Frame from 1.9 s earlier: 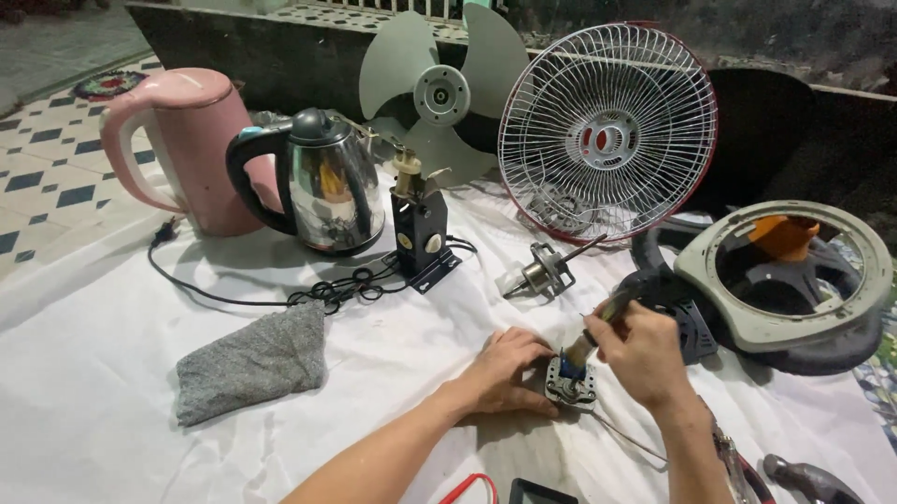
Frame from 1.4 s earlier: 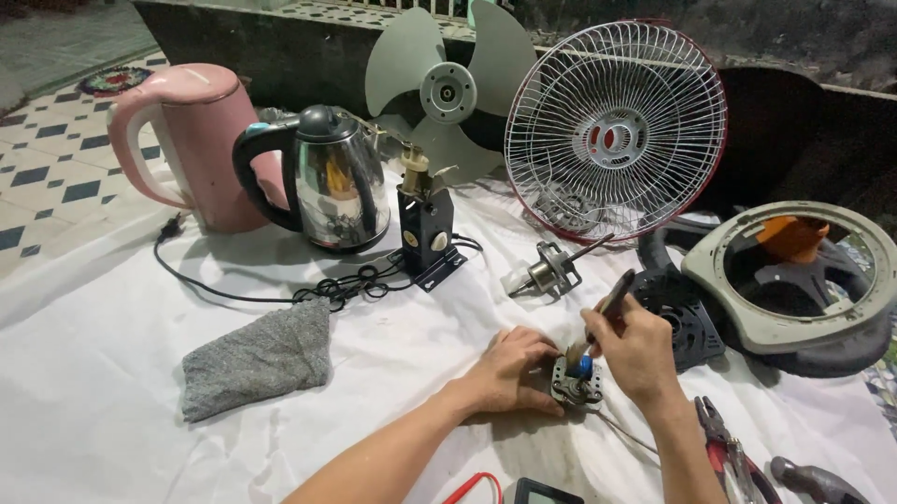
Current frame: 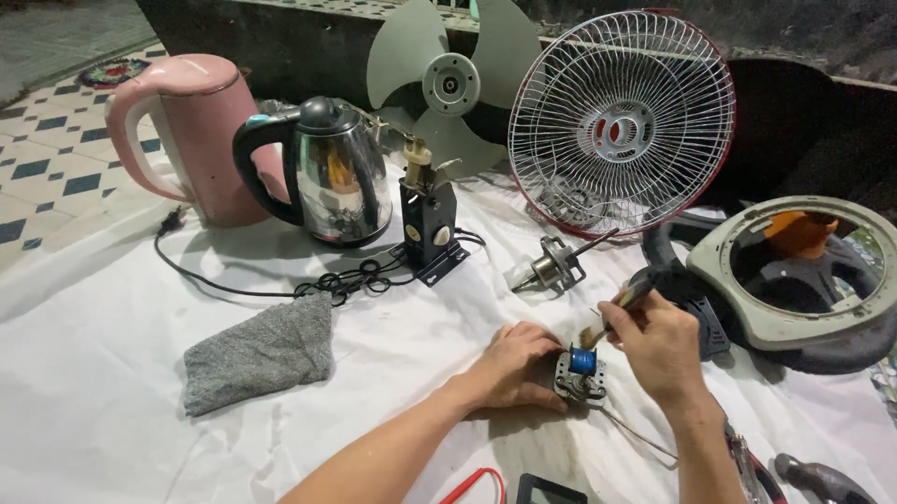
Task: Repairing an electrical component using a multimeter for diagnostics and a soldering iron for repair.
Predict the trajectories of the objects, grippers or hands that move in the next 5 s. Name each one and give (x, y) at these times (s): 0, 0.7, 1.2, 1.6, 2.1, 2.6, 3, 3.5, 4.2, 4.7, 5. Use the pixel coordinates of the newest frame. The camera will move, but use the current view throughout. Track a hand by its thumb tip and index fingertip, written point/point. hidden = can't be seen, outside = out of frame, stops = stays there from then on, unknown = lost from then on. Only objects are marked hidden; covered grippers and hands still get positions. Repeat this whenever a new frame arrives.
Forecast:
small dark-handled brush: (618, 308) (613, 312) (612, 307) (610, 306) (619, 310) (612, 319) (599, 314) (616, 308) stops
right hand: (604, 308)/(607, 310) (598, 309)/(608, 321) (594, 309)/(600, 316) (593, 309)/(597, 315) (604, 309)/(611, 317) (600, 312)/(609, 322) (583, 313)/(589, 323) (603, 303)/(610, 317) (604, 305)/(614, 319) (607, 305)/(617, 320) (601, 303)/(609, 314)

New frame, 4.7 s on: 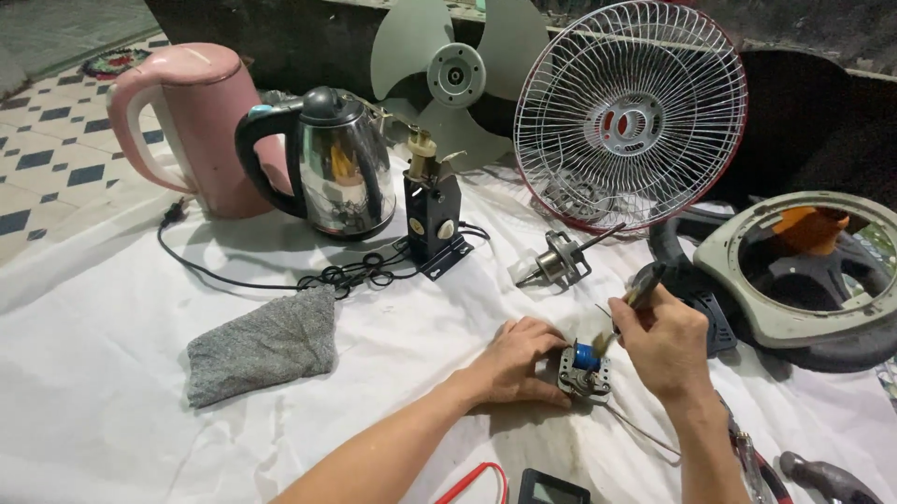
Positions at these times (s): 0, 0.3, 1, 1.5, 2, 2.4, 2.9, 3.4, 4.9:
right hand: (615, 301)/(624, 316) (609, 299)/(617, 309) (609, 301)/(619, 311) (606, 304)/(612, 312) (620, 300)/(628, 306) (604, 304)/(612, 310) (627, 299)/(634, 302) (599, 304)/(605, 312) (600, 308)/(605, 315)

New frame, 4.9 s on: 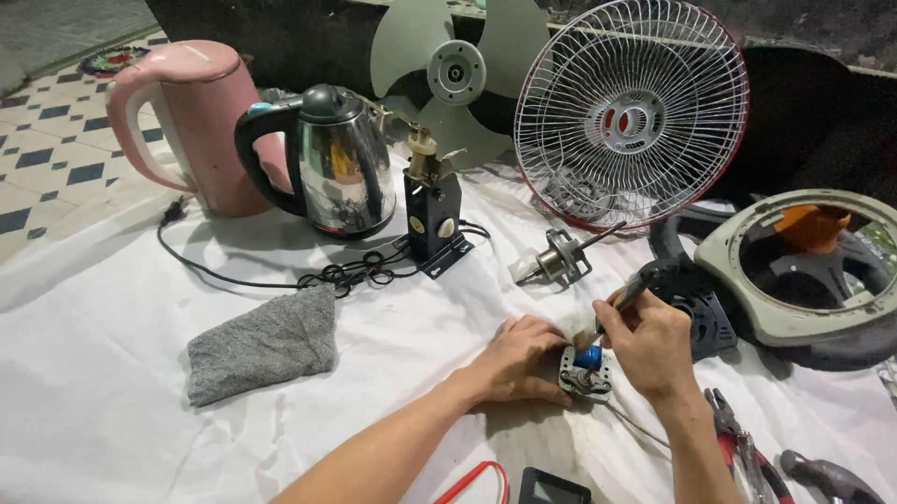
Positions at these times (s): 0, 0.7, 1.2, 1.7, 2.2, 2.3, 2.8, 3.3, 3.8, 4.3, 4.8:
small dark-handled brush: (611, 308) (635, 300) (635, 301) (626, 310) (612, 307) (620, 300) (623, 302) (632, 308) (631, 301) (627, 304) (612, 308)
right hand: (600, 306)/(605, 314) (620, 298)/(623, 303) (623, 298)/(631, 302) (610, 305)/(618, 315) (595, 304)/(602, 319) (604, 299)/(613, 307) (607, 299)/(616, 306) (617, 303)/(626, 310) (615, 299)/(622, 301) (611, 300)/(620, 307) (599, 305)/(607, 313)

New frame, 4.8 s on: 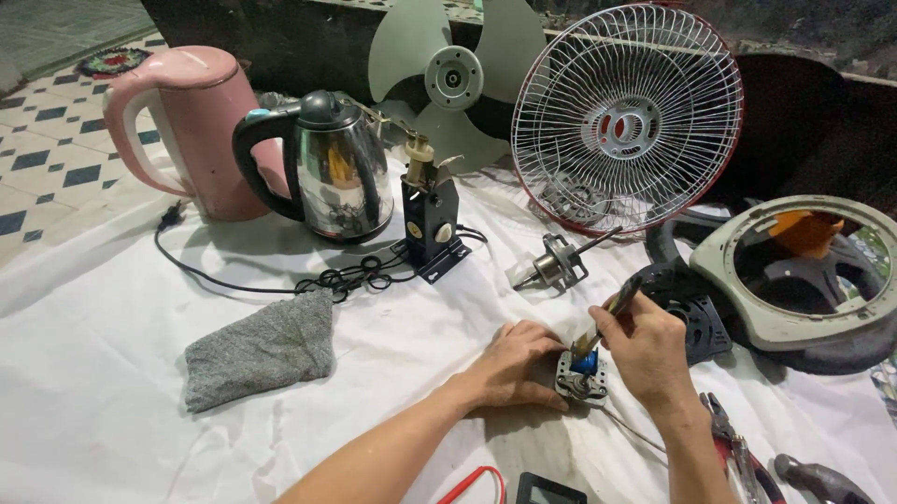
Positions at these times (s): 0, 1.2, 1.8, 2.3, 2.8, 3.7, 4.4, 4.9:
small dark-handled brush: (608, 314) (608, 310) (619, 313) (625, 314) (624, 307) (607, 324) (626, 318) (620, 311)
right hand: (595, 310)/(603, 318) (594, 305)/(604, 316) (605, 308)/(612, 315) (614, 305)/(623, 321) (612, 302)/(619, 304) (590, 320)/(596, 331) (612, 311)/(622, 324) (609, 304)/(615, 312)

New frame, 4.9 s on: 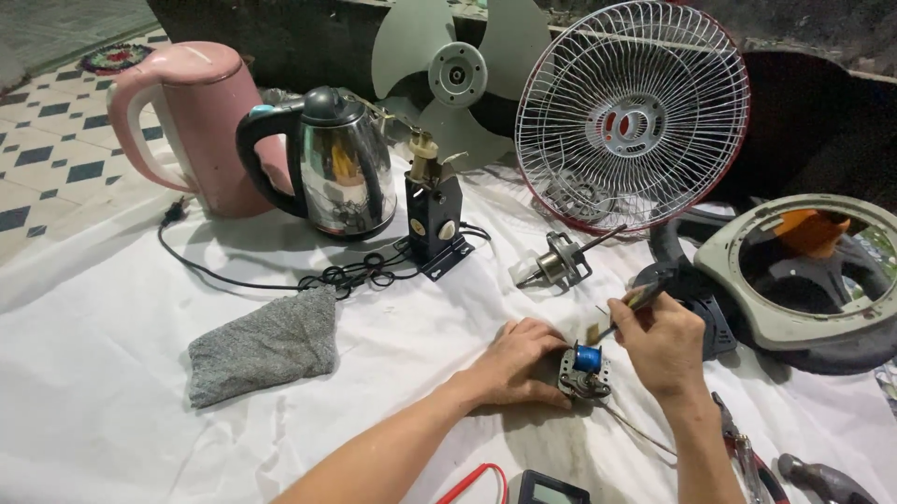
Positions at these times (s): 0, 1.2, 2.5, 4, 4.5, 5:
small dark-handled brush: (624, 309) (644, 331) (581, 316) (581, 313) (613, 323) (641, 312)
left hand: (570, 407)/(572, 347) (567, 405)/(568, 347) (562, 410)/(560, 351) (563, 409)/(564, 315) stops
right hand: (612, 302)/(618, 310) (629, 335)/(626, 341) (570, 323)/(568, 318) (559, 314)/(572, 315) (596, 333)/(593, 333) (634, 308)/(635, 307)

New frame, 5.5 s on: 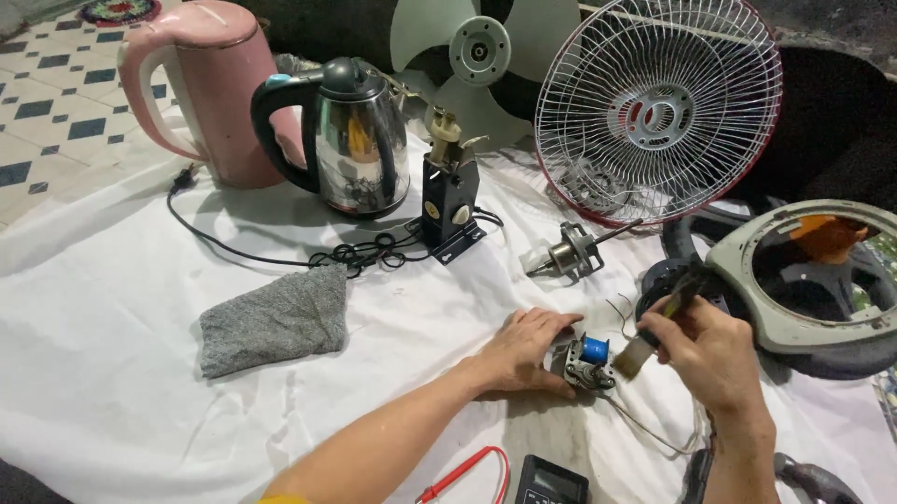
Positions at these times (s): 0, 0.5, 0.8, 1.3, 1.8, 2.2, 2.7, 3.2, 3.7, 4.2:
small dark-handled brush: (657, 323) (642, 341) (608, 344) (603, 345) (601, 322) (597, 339) (617, 347) (629, 346) (648, 345) (627, 338)
right hand: (649, 320)/(647, 319) (629, 344)/(637, 357) (589, 351)/(587, 354) (589, 353)/(591, 370) (582, 322)/(589, 336) (585, 343)/(598, 361) (598, 349)/(607, 369) (614, 346)/(625, 363) (636, 343)/(640, 361) (604, 344)/(606, 351)

